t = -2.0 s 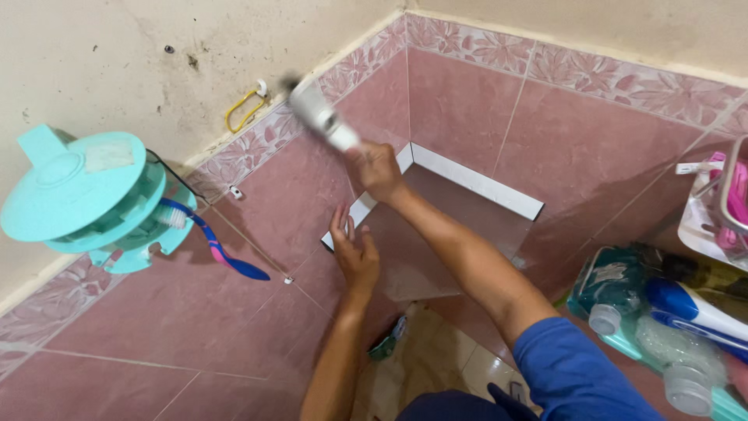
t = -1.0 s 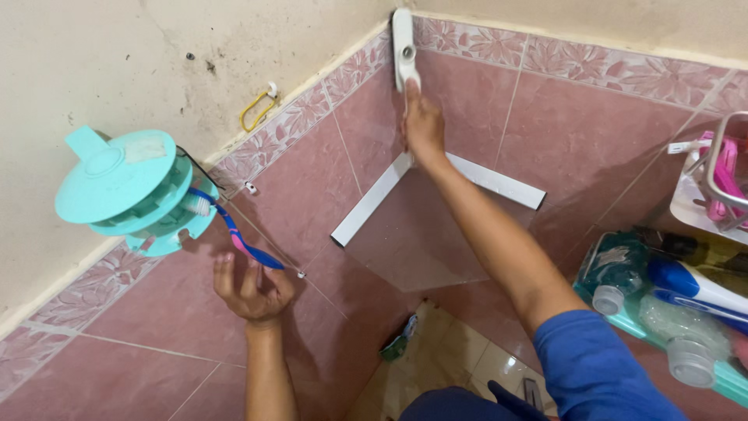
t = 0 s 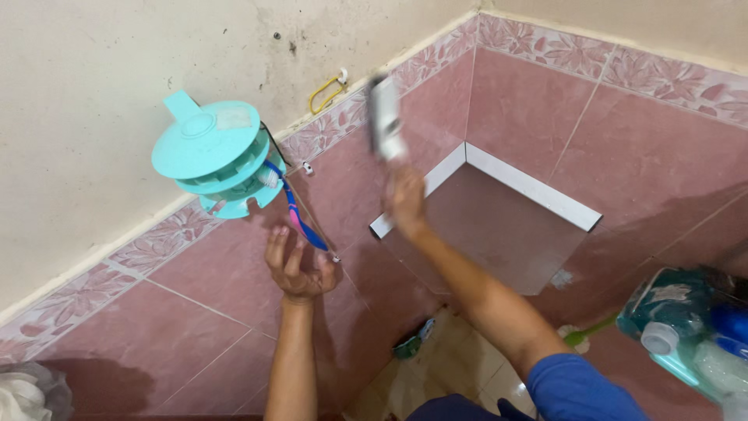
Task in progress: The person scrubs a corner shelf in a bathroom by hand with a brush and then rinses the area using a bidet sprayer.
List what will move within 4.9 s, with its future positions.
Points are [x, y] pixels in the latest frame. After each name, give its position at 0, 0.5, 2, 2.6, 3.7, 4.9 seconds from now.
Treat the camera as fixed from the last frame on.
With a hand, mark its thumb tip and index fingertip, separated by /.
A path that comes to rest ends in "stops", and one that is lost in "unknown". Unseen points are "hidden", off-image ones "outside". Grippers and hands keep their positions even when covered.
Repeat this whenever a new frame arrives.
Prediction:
white scrub brush with black bristles: [390, 138] [349, 191] [411, 195] [388, 149] [420, 159] [453, 166]
left hand: [321, 254]/[300, 244] [308, 263]/[281, 248] [380, 264]/[365, 249] [383, 202]/[370, 210] [410, 184]/[392, 185] [448, 179]/[428, 185]
right hand: [394, 166]/[388, 185] [366, 206]/[366, 219] [421, 215]/[399, 231] [477, 214]/[491, 198] [476, 233]/[496, 205] [474, 236]/[492, 208]

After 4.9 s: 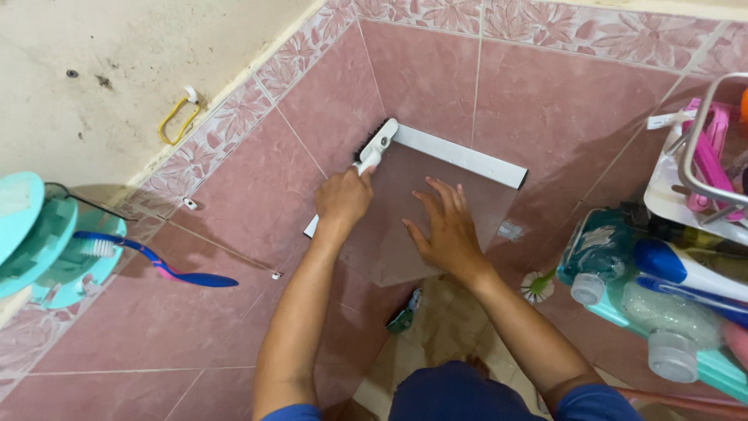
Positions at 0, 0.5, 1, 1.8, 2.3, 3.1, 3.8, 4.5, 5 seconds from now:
white scrub brush with black bristles: [374, 152] [305, 244] [373, 148] [384, 233] [406, 143] [495, 188] [445, 199] [377, 256] [387, 289]
left hand: [371, 168]/[355, 177] [299, 266]/[293, 276] [364, 162]/[351, 177] [378, 283]/[375, 262] [363, 243]/[366, 236] [370, 243]/[367, 240] [370, 244]/[366, 240] [329, 259]/[329, 252] [329, 243]/[331, 225]
right hand: [405, 223]/[416, 190] [405, 228]/[416, 195] [408, 227]/[420, 197] [373, 276]/[372, 269] [408, 156]/[422, 151] [491, 203]/[504, 210] [450, 205]/[464, 218] [381, 270]/[398, 255] [394, 305]/[418, 299]

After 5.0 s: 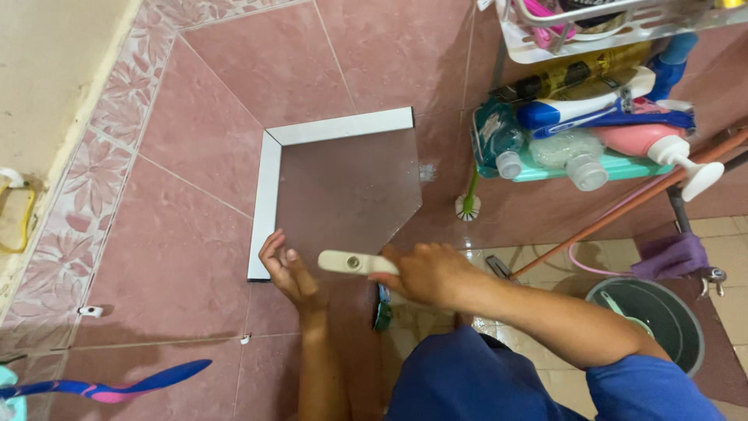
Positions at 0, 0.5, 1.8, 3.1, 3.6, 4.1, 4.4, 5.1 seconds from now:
white scrub brush with black bristles: [367, 264] [382, 216] [393, 247] [419, 242] [437, 201] [442, 153] [429, 50] [368, 124]
left hand: [289, 250]/[281, 235] [302, 241]/[290, 229] [250, 278]/[249, 255] [332, 258]/[313, 243] [339, 253]/[320, 235] [395, 293]/[381, 265] [395, 306]/[383, 277] [354, 235]/[343, 218]
right hand: [381, 273]/[398, 259] [382, 228]/[400, 215] [402, 268]/[418, 248] [431, 241]/[423, 253] [446, 197]/[437, 208] [441, 188]/[455, 160] [425, 95]/[441, 67] [380, 134]/[366, 113]

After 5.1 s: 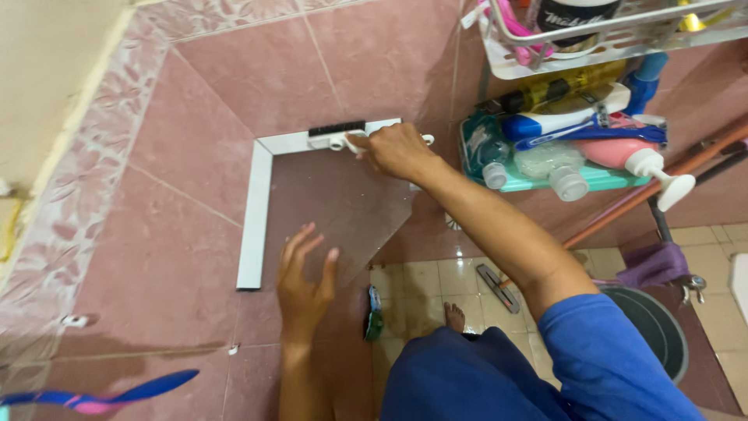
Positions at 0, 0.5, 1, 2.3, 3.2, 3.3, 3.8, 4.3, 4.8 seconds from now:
white scrub brush with black bristles: [348, 141] [336, 130] [357, 50] [273, 35] [204, 69] [228, 100] [280, 154] [374, 135] [341, 152]
left hand: [334, 253]/[323, 237] [326, 244]/[305, 231] [330, 248]/[312, 235] [323, 245]/[298, 229] [321, 245]/[298, 227] [322, 245]/[299, 227] [323, 249]/[301, 234] stops
right hand: [360, 150]/[346, 131] [355, 142]/[339, 122] [355, 82]/[359, 81] [284, 77]/[280, 66] [214, 93]/[211, 64] [236, 120]/[233, 94] [282, 163]/[283, 151] [378, 151]/[382, 135] [350, 168]/[352, 147]

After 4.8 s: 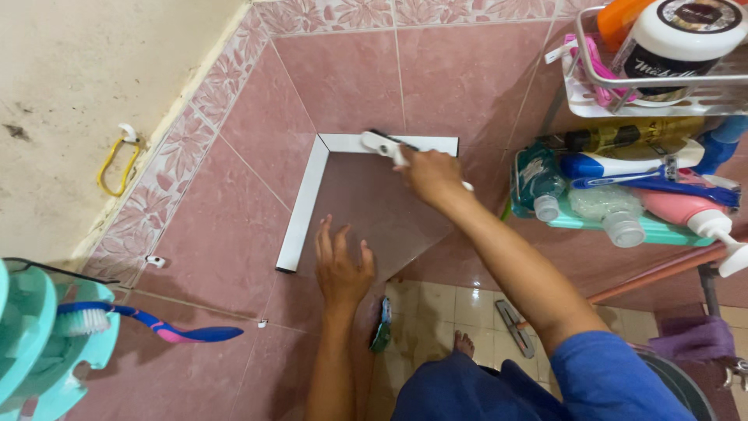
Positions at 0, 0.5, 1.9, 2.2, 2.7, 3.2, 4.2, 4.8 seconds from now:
white scrub brush with black bristles: [393, 152] [463, 178] [385, 150] [427, 148] [438, 133] [402, 158] [415, 161] [386, 191]
left hand: [362, 244]/[347, 226] [366, 243]/[353, 227] [366, 161]/[347, 164] [405, 157]/[403, 146] [416, 145]/[415, 139] [382, 171]/[381, 165] [370, 265]/[359, 253] [322, 304]/[294, 281]
right hand: [399, 169]/[404, 150] [462, 197]/[479, 172] [434, 209]/[429, 212] [436, 210]/[432, 212] [445, 214]/[441, 218] [474, 199]/[464, 214] [420, 175]/[423, 162] [389, 202]/[410, 197]

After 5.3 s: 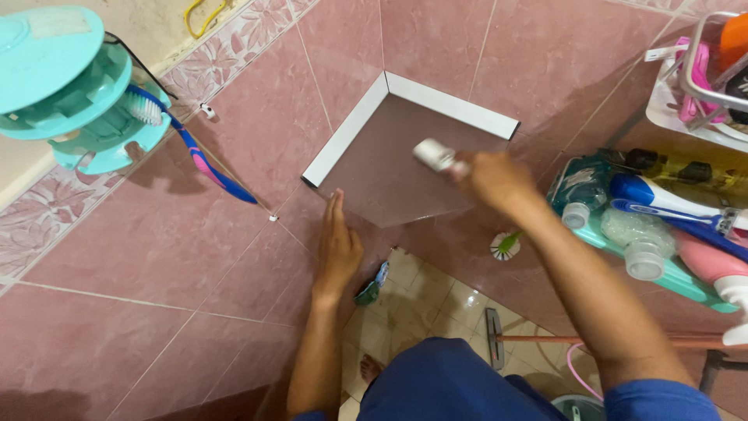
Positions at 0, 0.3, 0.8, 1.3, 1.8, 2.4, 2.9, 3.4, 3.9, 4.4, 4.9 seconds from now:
white scrub brush with black bristles: [448, 163] [395, 206] [395, 221] [387, 221] [445, 235] [659, 391] outside outside outside [471, 351] [463, 280]
pink bidet sprayer: hidden hidden hidden hidden hidden outside outside outside outside [504, 412] [362, 300]
left hand: [346, 227]/[337, 191] [341, 226]/[334, 188] [336, 228]/[330, 186] [332, 230]/[329, 186] [381, 224]/[378, 190] [598, 361]/[617, 353] outside outside outside [507, 379]/[497, 379] [384, 282]/[384, 298]
right hand: [453, 173]/[465, 169] [405, 220]/[416, 214] [405, 240]/[411, 221] [406, 234]/[400, 215] [453, 254]/[462, 229] [640, 400]/[677, 393] outside outside outside [474, 392]/[469, 375] [464, 310]/[473, 278]

